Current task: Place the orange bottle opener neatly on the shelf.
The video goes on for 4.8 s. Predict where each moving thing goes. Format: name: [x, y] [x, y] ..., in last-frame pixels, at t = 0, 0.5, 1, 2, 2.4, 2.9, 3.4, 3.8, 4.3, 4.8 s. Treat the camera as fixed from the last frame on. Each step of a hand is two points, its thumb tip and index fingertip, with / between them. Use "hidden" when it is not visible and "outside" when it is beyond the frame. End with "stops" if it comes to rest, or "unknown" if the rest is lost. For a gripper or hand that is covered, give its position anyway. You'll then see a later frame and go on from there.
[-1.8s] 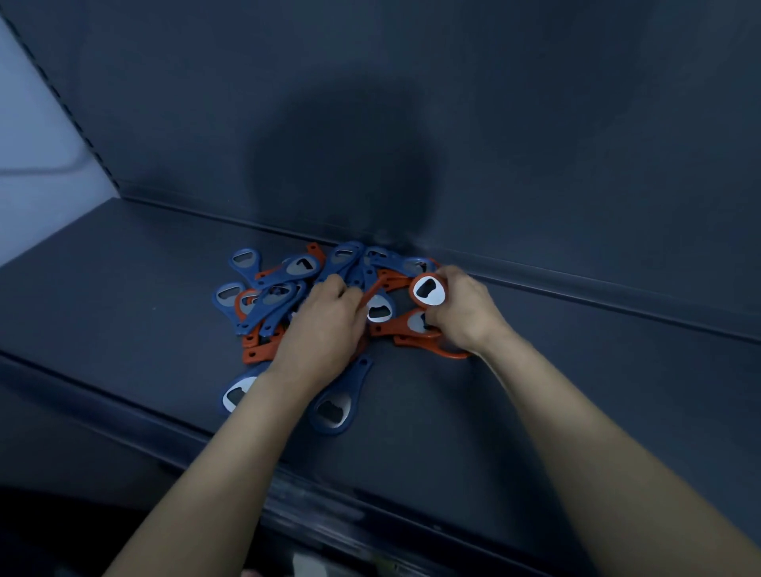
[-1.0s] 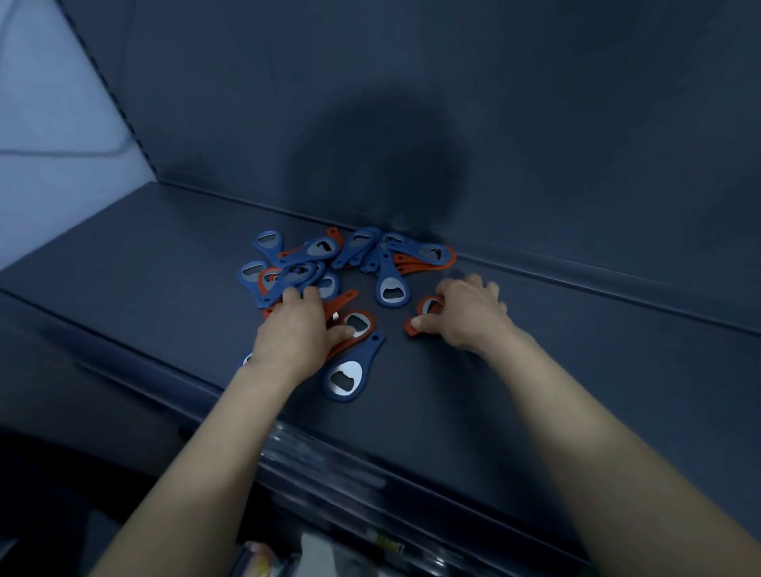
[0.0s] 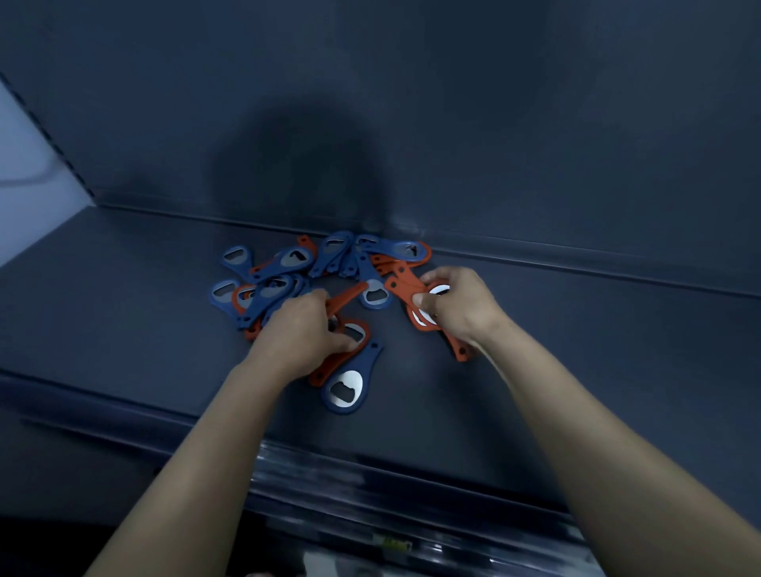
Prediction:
stack of orange bottle openers: [426, 308] [457, 312] [561, 324] outside outside outside outside outside outside outside
stack of orange bottle openers: [342, 333] [362, 330] [511, 302] outside outside outside outside outside outside outside
left hand: [361, 340]/[331, 321] [367, 333]/[354, 320] [480, 292]/[466, 292] outside outside outside outside outside outside outside
right hand: [411, 295]/[416, 283] [446, 293]/[450, 294] [560, 300]/[560, 311] outside outside outside outside outside outside outside

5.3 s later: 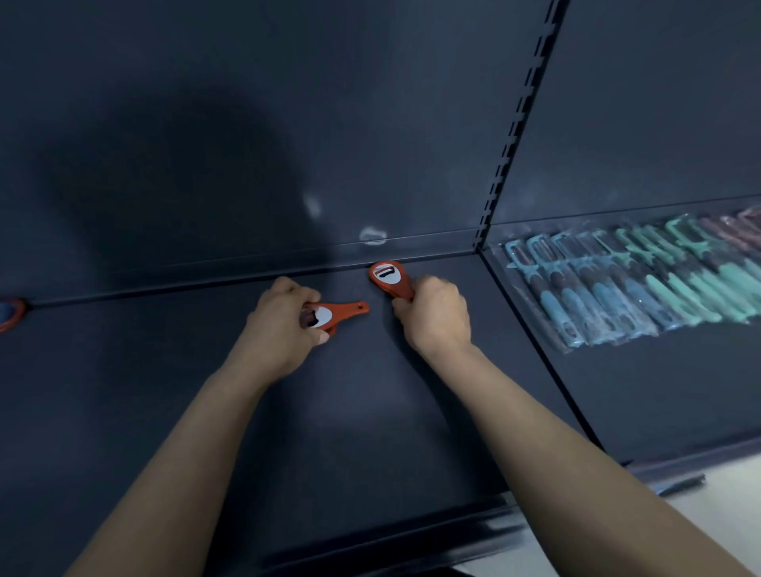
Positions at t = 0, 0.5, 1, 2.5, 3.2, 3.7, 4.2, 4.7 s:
stack of orange bottle openers: [331, 314] [305, 322] [293, 326] [293, 334] [266, 333] [258, 340] [316, 303] [332, 281]
left hand: [327, 331]/[321, 293] [303, 341]/[312, 301] [301, 337]/[312, 299] [277, 352]/[263, 337] [292, 349]/[306, 318] [334, 372]/[329, 321] [345, 332]/[348, 310] [348, 316]/[347, 300]
right hand: [405, 297]/[415, 302] [391, 290]/[410, 289] [396, 289]/[411, 296] [334, 325]/[355, 323] [321, 321]/[339, 338] [388, 305]/[402, 295] [387, 303]/[399, 286] [379, 295]/[393, 280]

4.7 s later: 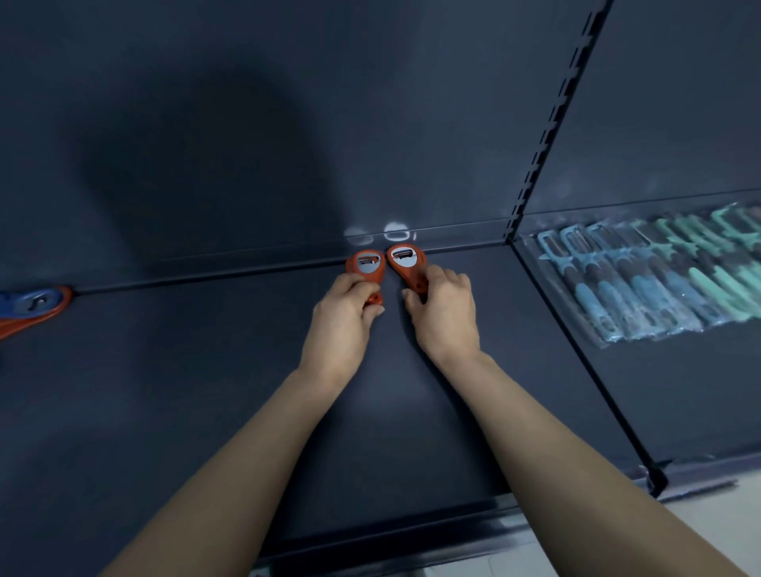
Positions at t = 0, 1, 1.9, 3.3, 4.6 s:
stack of orange bottle openers: [409, 265] [403, 266] [405, 267] [409, 265] [276, 316]
stack of orange bottle openers: [367, 271] [369, 267] [374, 268] [375, 268] [251, 317]
left hand: [377, 306]/[376, 291] [374, 281]/[368, 259] [354, 287]/[355, 261] [372, 301]/[381, 289] outside
right hand: [409, 286]/[422, 271] [416, 258]/[414, 255] [436, 264]/[417, 254] [410, 292]/[422, 274] outside/[21, 391]

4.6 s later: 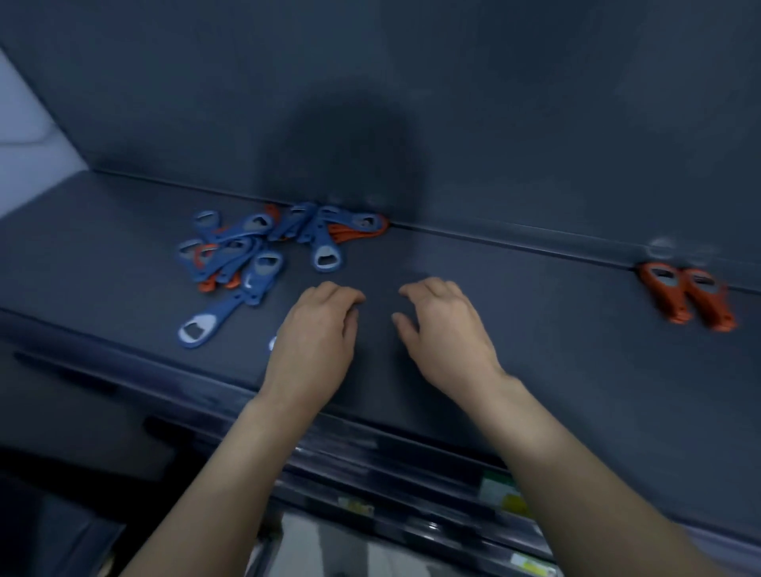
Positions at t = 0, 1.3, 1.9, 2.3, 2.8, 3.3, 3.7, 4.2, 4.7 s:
stack of orange bottle openers: [357, 232] [342, 242] [363, 274] [372, 274] [364, 279] [337, 233] [289, 215] [345, 231] [309, 206]
stack of orange bottle openers: [210, 264] [232, 271] [226, 277] [229, 272] [238, 284] [229, 282] [219, 269] [245, 203] [212, 198]
blue bottle opener: [356, 220] hidden [296, 207] [309, 206] [272, 197] stops
left hand: [350, 310]/[358, 297] [239, 239]/[248, 231] [255, 252]/[256, 256] [256, 244]/[252, 231] [255, 281]/[242, 261] [260, 278]/[249, 259] [249, 278]/[244, 258] [269, 210]/[253, 206] [236, 219]/[224, 213]
right hand: [397, 307]/[400, 284] [322, 237]/[341, 226] [335, 235]/[339, 240] [364, 246]/[374, 225] [342, 279]/[360, 262] [317, 224]/[322, 228] [281, 217]/[288, 216] [322, 218]/[328, 224] [292, 206]/[306, 211]

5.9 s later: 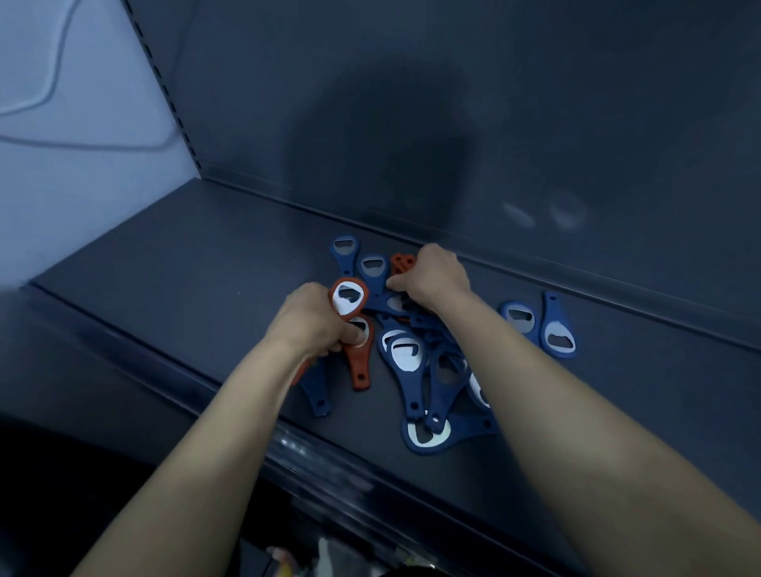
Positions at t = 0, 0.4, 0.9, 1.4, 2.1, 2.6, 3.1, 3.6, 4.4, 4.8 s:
stack of orange bottle openers: [404, 267] [435, 280] [604, 315] outside outside outside outside outside outside outside
stack of orange bottle openers: [352, 316] [335, 274] [504, 313] [677, 429] [683, 433] [709, 459] [739, 466] [714, 449] [639, 438] [667, 420]
left hand: [363, 336]/[343, 329] [354, 275]/[348, 273] [523, 304]/[523, 308] [703, 435]/[686, 411] [685, 387]/[691, 405] [707, 441]/[678, 430] [710, 470]/[709, 459] [693, 458]/[666, 442] [614, 447]/[604, 422] [667, 442]/[631, 436]
right hand: [388, 282]/[415, 279] [413, 269]/[426, 266] [602, 285]/[614, 298] outside outside outside outside outside outside outside

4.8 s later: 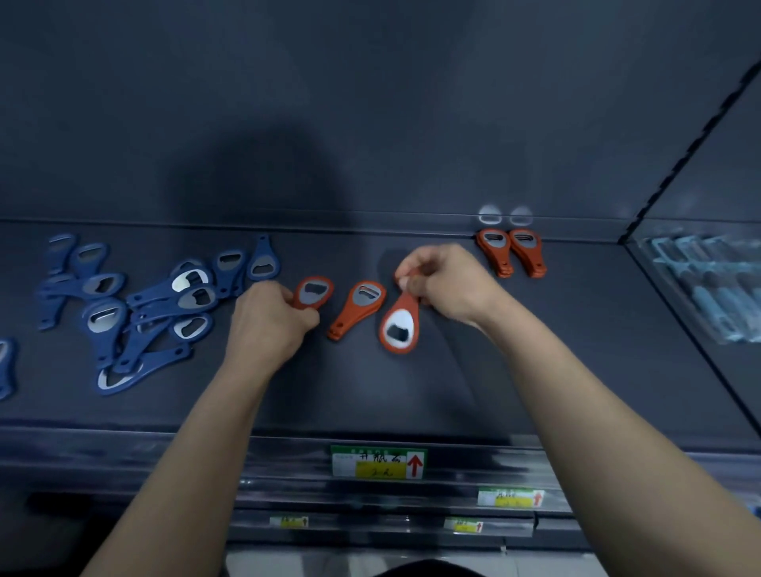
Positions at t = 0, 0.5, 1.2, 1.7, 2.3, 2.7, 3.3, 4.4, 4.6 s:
stack of orange bottle openers: [403, 315] [426, 285] [419, 275] [421, 274] [428, 273] [492, 309] [562, 302] [562, 299] [569, 297]
stack of orange bottle openers: [313, 295] [363, 296] [363, 296] [363, 292] [372, 291] [437, 312] [518, 308] [516, 302] [517, 302]
left hand: [312, 311]/[295, 317] [358, 302]/[337, 299] [351, 310]/[336, 321] [359, 311]/[338, 307] [354, 310]/[347, 319] [418, 329]/[408, 335] [530, 331]/[503, 328] [525, 338]/[528, 314] [531, 341]/[522, 294]
right hand: [406, 284]/[399, 282] [442, 276]/[451, 285] [437, 285]/[445, 282] [432, 285]/[450, 277] [439, 284]/[453, 287] [508, 327]/[519, 327] [561, 313]/[584, 317] [556, 324]/[575, 322] [571, 308]/[583, 293]

